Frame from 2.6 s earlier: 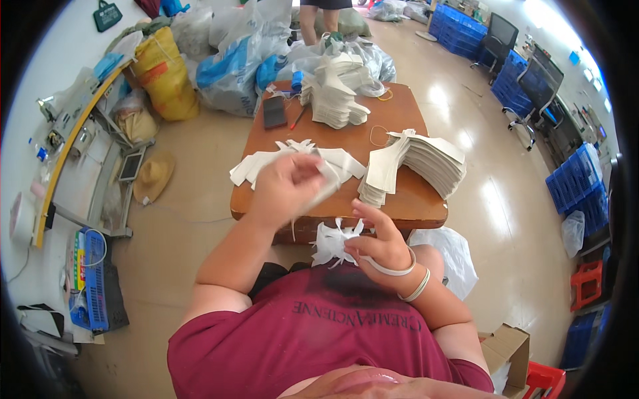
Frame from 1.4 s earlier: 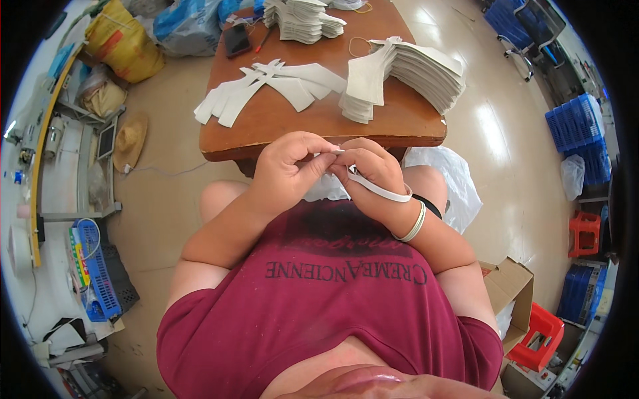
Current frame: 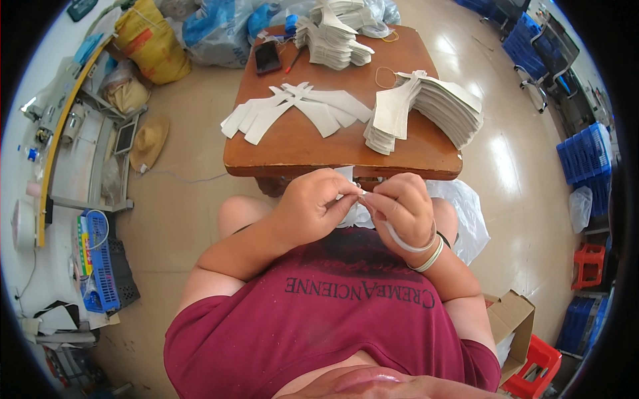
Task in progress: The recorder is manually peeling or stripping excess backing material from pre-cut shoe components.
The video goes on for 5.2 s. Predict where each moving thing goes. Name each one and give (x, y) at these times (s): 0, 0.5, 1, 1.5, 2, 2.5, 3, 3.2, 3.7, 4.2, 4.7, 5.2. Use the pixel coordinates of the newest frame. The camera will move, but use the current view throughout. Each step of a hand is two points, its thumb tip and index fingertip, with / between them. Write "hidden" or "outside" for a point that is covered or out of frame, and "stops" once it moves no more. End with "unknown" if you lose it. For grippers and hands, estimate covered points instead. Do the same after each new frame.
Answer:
bunch of white backing sheets: (354, 211) (354, 209) (344, 207) (341, 193) (346, 205) (372, 205) (402, 210) (388, 213) (394, 217) (426, 200) (437, 167) (435, 182)
cream cross-shaped shoe piece: (353, 187) (361, 180) (353, 175) (322, 170) (330, 181) (265, 137) (310, 152) (381, 174) (365, 164) (403, 120) (413, 76) (417, 79)
left hand: (352, 198)/(355, 192) (354, 193)/(355, 191) (346, 175)/(351, 176) (313, 146)/(320, 150) (339, 158)/(346, 158) (212, 109)/(219, 98) (291, 127)/(304, 111) (371, 154)/(385, 135) (349, 159)/(365, 126) (370, 130)/(386, 120) (407, 93)/(405, 82) (339, 90)/(337, 79)
right hand: (375, 203)/(374, 186) (373, 195)/(371, 181) (360, 197)/(359, 179) (354, 222)/(354, 214) (363, 199)/(367, 198) (408, 229)/(413, 231) (433, 218)/(443, 223) (424, 229)/(423, 223) (424, 221)/(441, 224) (473, 178)/(481, 187) (475, 98)/(478, 104) (448, 144)/(452, 145)

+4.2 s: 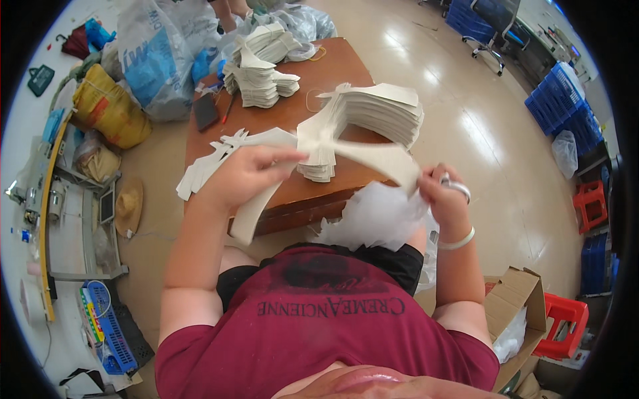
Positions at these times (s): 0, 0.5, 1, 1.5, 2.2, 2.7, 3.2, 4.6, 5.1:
bunch of white backing sheets: (374, 217) (388, 175) (380, 197) (304, 238) (295, 236) (275, 249) (275, 243) (276, 266) (274, 260)
cream cross-shaped shoe piece: (319, 150) (336, 91) stops
cream cross-shaped shoe piece: (232, 147) (232, 147) (232, 147) (232, 147) (234, 140) (271, 234) (283, 245) (276, 231) (263, 222)
left hand: (287, 173)/(302, 156) (333, 112)/(331, 100) (268, 131)/(265, 119) (238, 163)/(233, 156) (229, 143)/(229, 141) (271, 242)/(270, 232) (275, 253)/(278, 247) (272, 229)/(281, 229) (256, 218)/(259, 212)
right hand: (420, 180)/(432, 185) (410, 89)/(415, 94) (383, 154)/(388, 152) (312, 261)/(320, 255) (307, 261)/(313, 256) (292, 254)/(274, 253) (298, 255)/(281, 255) (290, 247)/(280, 235) (294, 249)/(281, 247)

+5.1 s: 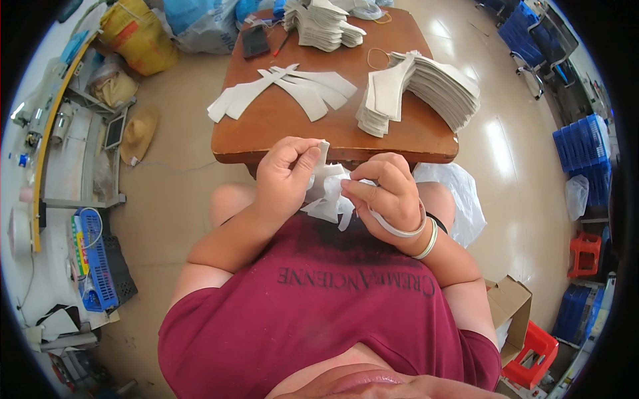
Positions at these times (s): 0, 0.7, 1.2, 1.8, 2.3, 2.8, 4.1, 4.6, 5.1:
bunch of white backing sheets: (332, 199) (344, 202) (340, 206) (335, 200) (346, 195) (378, 189) hidden (353, 173) (395, 168)
cream cross-shaped shoe piece: (321, 158) (323, 169) (343, 180) (337, 161) (285, 147) (190, 112) (423, 148) (438, 139) (450, 147)
left hand: (316, 150)/(320, 146) (336, 186)/(347, 182) (339, 179)/(343, 177) (333, 163)/(340, 163) (244, 113)/(253, 113) (149, 106)/(163, 101) (384, 204)/(382, 146) (382, 204)/(398, 153) (373, 203)/(399, 178)
right hand: (353, 193)/(348, 186) (360, 187)/(361, 163) (354, 191)/(354, 184) (349, 189)/(350, 183) (359, 232)/(365, 227) (411, 219)/(429, 217) (371, 193)/(399, 202) (381, 202)/(413, 209) (388, 210)/(424, 224)

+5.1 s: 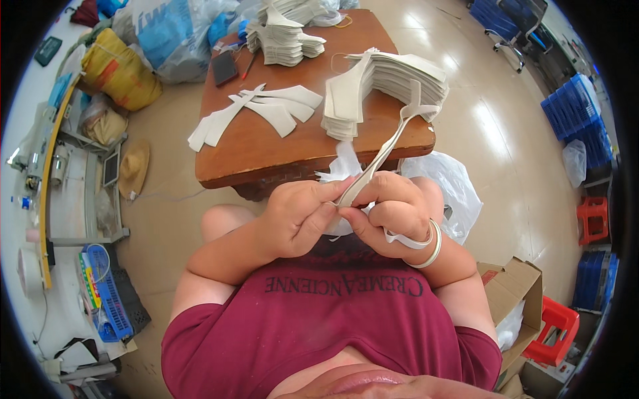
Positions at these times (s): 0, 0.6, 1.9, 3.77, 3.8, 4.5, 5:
bunch of white backing sheets: (342, 170) (372, 192) (409, 133) (305, 189) (305, 193) (295, 179) (295, 181)
cream cross-shaped shoe piece: (391, 138) (347, 113) (374, 51) (364, 54) stops
cream cross-shaped shoe piece: (247, 99) (247, 99) (247, 99) (298, 174) (301, 181) (300, 196) (276, 197)
left hand: (331, 207)/(353, 179) (205, 118)/(224, 107) (342, 111)/(348, 96) (285, 173)/(275, 161) (290, 182)/(282, 170) (300, 205)/(306, 193) (299, 216)/(302, 207)
right hand: (344, 212)/(381, 220) (443, 188)/(461, 193) (434, 62)/(444, 69) (330, 207)/(318, 202) (328, 206)/(314, 202) (326, 206)/(315, 195) (323, 209)/(311, 191)

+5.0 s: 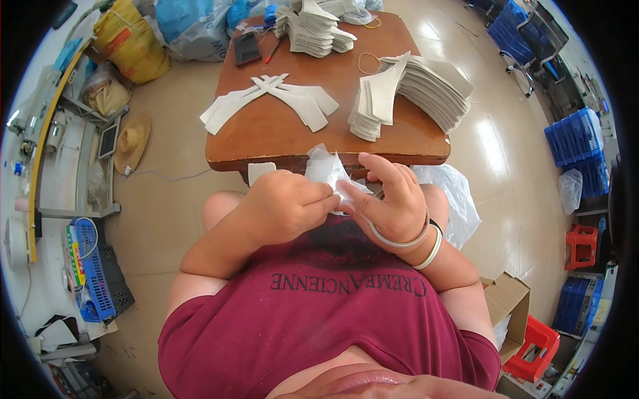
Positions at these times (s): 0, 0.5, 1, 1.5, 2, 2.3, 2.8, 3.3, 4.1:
bunch of white backing sheets: (327, 175) (326, 173) (330, 169) (334, 165) (331, 176) (336, 161) (351, 199) (401, 193) (380, 192)
cream cross-shaped shoe piece: (300, 188) (332, 195) (333, 186) (336, 185) (314, 185) (314, 195) (229, 149) (204, 127) (418, 132)
left hand: (325, 211)/(330, 201) (328, 200)/(330, 195) (328, 186)/(329, 184) (331, 177)/(334, 177) (314, 151)/(325, 157) (323, 164)/(333, 176) (176, 117)/(180, 107) (191, 141)/(200, 107) (405, 144)/(411, 127)
right hand: (351, 206)/(344, 187) (349, 209)/(344, 193) (343, 194)/(341, 185) (349, 198)/(346, 187) (344, 193)/(346, 188) (349, 193)/(348, 198) (395, 233)/(404, 230) (465, 205)/(460, 213) (399, 188)/(409, 187)

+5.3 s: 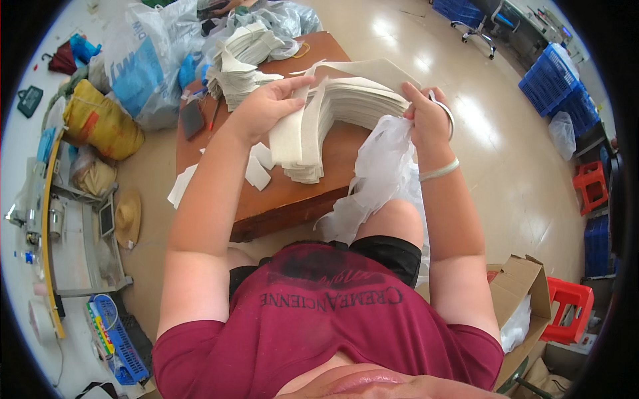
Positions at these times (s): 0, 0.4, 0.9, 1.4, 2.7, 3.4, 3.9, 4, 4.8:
bunch of white backing sheets: (377, 175) (371, 167) (374, 169) (330, 213) (274, 264) (281, 262) (275, 255) stops
cream cross-shaped shoe piece: (315, 78) (323, 82) (323, 89) stops
cream cross-shaped shoe piece: (213, 155) (213, 155) (213, 155) (213, 153) (266, 262) (275, 259) stops
left hand: (303, 104)/(313, 84) (318, 106)/(319, 90) (316, 118)/(315, 100) (208, 157)/(206, 152) (269, 263)/(272, 257) (275, 258)/(278, 251) stops
right hand: (405, 85)/(418, 96) (395, 73)/(406, 82) (398, 79)/(411, 81) (342, 257)/(347, 251) (288, 267)/(275, 263) (293, 259)/(281, 257) (293, 259)/(280, 258) (295, 259)/(282, 257) (291, 256)/(280, 228)

